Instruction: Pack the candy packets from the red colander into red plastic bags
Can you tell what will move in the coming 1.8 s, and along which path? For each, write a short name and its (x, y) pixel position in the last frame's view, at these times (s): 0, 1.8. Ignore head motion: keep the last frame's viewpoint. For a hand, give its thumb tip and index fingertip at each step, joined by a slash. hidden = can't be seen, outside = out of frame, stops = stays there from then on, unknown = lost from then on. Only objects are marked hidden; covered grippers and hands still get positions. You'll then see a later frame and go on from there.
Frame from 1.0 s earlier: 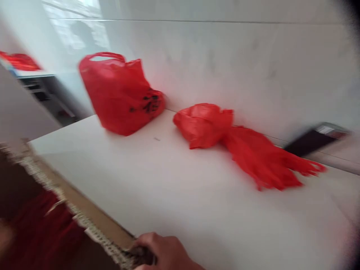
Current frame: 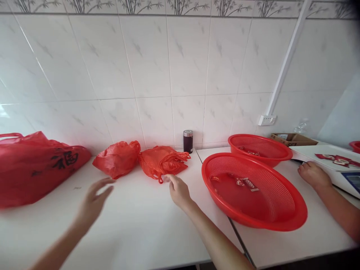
left hand: (115, 182)/(114, 182) (136, 236)/(140, 222)
right hand: (171, 182)/(164, 178) (178, 201)/(175, 191)

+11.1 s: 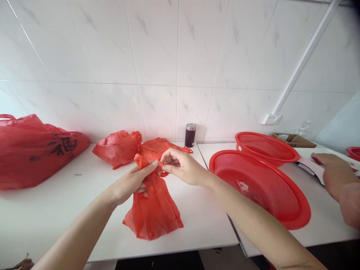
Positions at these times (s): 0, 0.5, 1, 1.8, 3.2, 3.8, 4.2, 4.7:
thin red plastic bag: (153, 208) (157, 200) (156, 211) (166, 199) (164, 204) (162, 197) (130, 199) hidden
left hand: (159, 162)/(154, 180) (155, 184)/(159, 187) (146, 185)/(153, 185) (148, 189)/(152, 190) (148, 182)/(159, 188) (152, 182)/(154, 180) (123, 184)/(123, 178) unknown
right hand: (161, 166)/(161, 162) (164, 163)/(157, 161) (166, 176)/(170, 180) (178, 182)/(181, 181) (179, 174)/(183, 178) (171, 173)/(167, 172) (158, 179)/(156, 177) (163, 159)/(160, 159)

